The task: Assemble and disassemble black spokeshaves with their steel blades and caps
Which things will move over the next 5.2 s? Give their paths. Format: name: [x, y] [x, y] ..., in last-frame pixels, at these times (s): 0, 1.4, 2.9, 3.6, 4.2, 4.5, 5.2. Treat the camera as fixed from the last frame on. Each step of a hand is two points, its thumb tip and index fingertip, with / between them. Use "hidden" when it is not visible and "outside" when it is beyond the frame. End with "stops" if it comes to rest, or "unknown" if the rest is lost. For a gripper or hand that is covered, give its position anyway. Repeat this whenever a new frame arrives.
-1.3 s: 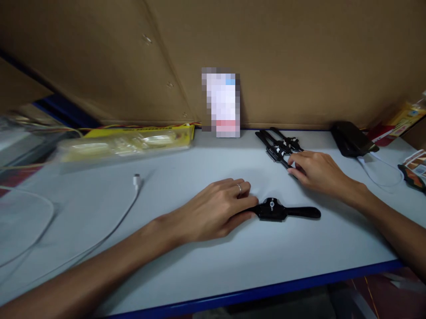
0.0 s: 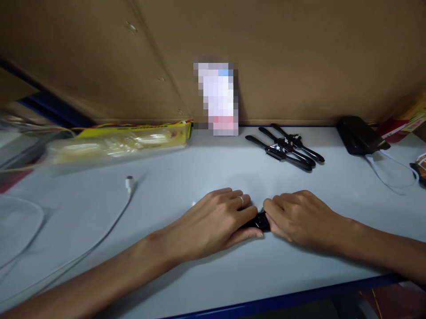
right hand: [272, 213]/[273, 216] [273, 216]/[269, 223] [277, 218]/[269, 223] [272, 221]/[266, 225] [270, 213]/[271, 216] [271, 211]/[272, 218] [268, 216]/[269, 221]

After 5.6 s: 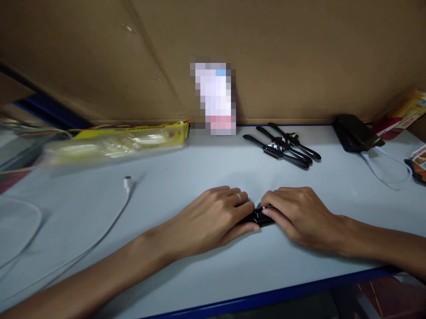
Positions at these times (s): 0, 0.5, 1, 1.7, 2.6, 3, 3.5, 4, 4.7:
black spokeshave body: [262, 217] [263, 217] [262, 217] [262, 216] [262, 217] [267, 219] [257, 200] [234, 165] [225, 154]
steel blade: hidden hidden hidden hidden hidden [262, 208] [272, 174] stops
small black cap: hidden hidden hidden hidden hidden [267, 201] [280, 168] [262, 159] [262, 159]
left hand: [260, 226]/[244, 218] [260, 227]/[244, 218] [260, 227]/[244, 218] [260, 226]/[244, 219] [259, 226]/[243, 219] [260, 228]/[241, 221] [247, 208]/[228, 198] [224, 171]/[208, 170] [213, 158]/[207, 154]
right hand: [267, 209]/[267, 215] [266, 210]/[266, 213] [268, 209]/[266, 212] [263, 214]/[266, 218] [261, 217]/[262, 210] [261, 210]/[271, 204] [278, 165]/[284, 175] [294, 154]/[287, 156] [304, 145]/[303, 148]

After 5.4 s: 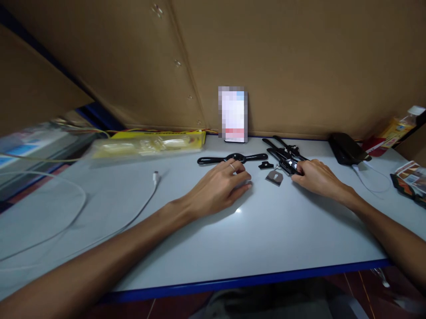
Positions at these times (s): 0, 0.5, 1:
black spokeshave body: [288, 167] [274, 181] [269, 209]
small silver thumbscrew: hidden [277, 175] [270, 203]
left hand: [249, 185]/[249, 182] [249, 183]/[255, 165] [262, 214]/[249, 205]
right hand: [297, 176]/[304, 181] [291, 191]/[299, 190] [280, 212]/[295, 211]

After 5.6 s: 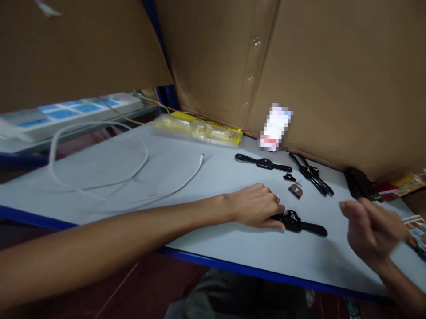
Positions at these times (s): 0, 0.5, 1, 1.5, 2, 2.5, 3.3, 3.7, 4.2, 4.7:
right hand: [330, 198]/[339, 221] [302, 205]/[298, 215] [305, 221]/[295, 229] [306, 218]/[299, 226] [306, 220]/[302, 231] [305, 217]/[297, 222] [293, 220]/[294, 215] [298, 219]/[300, 229] [299, 220]/[298, 228] [298, 220]/[295, 226]

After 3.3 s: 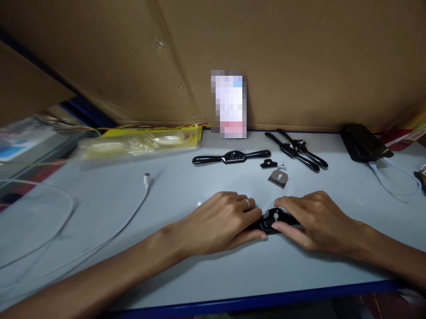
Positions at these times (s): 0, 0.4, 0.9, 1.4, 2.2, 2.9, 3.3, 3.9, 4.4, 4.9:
right hand: [275, 222]/[279, 213] [279, 222]/[288, 228] [281, 223]/[286, 229] [281, 221]/[282, 225] [279, 226]/[287, 231] [279, 224]/[282, 225] [279, 226]/[281, 226] [279, 220]/[288, 224] [279, 219]/[287, 222] [278, 224]/[272, 220]

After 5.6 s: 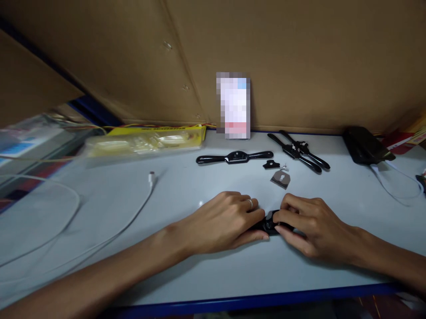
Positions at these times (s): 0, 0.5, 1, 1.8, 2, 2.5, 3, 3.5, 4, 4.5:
black spokeshave body: [271, 224] [274, 226] [275, 226] [275, 219] [275, 217] [273, 216] [274, 215] [277, 215] [264, 201] [235, 166]
small black cap: hidden hidden hidden hidden hidden hidden [274, 208] [276, 208] [298, 177] [300, 174]
left hand: [270, 236]/[250, 225] [271, 237]/[251, 225] [272, 238]/[253, 223] [271, 234]/[255, 218] [271, 233]/[253, 216] [272, 226]/[254, 214] [271, 229]/[254, 215] [272, 228]/[254, 215] [257, 208]/[238, 200] [223, 157]/[212, 169]
right hand: [280, 225]/[276, 225] [281, 221]/[275, 224] [279, 220]/[274, 219] [276, 220]/[279, 217] [275, 216]/[278, 212] [275, 211]/[276, 211] [282, 210]/[277, 214] [278, 202]/[281, 210] [303, 170]/[301, 176] [300, 175]/[302, 174]

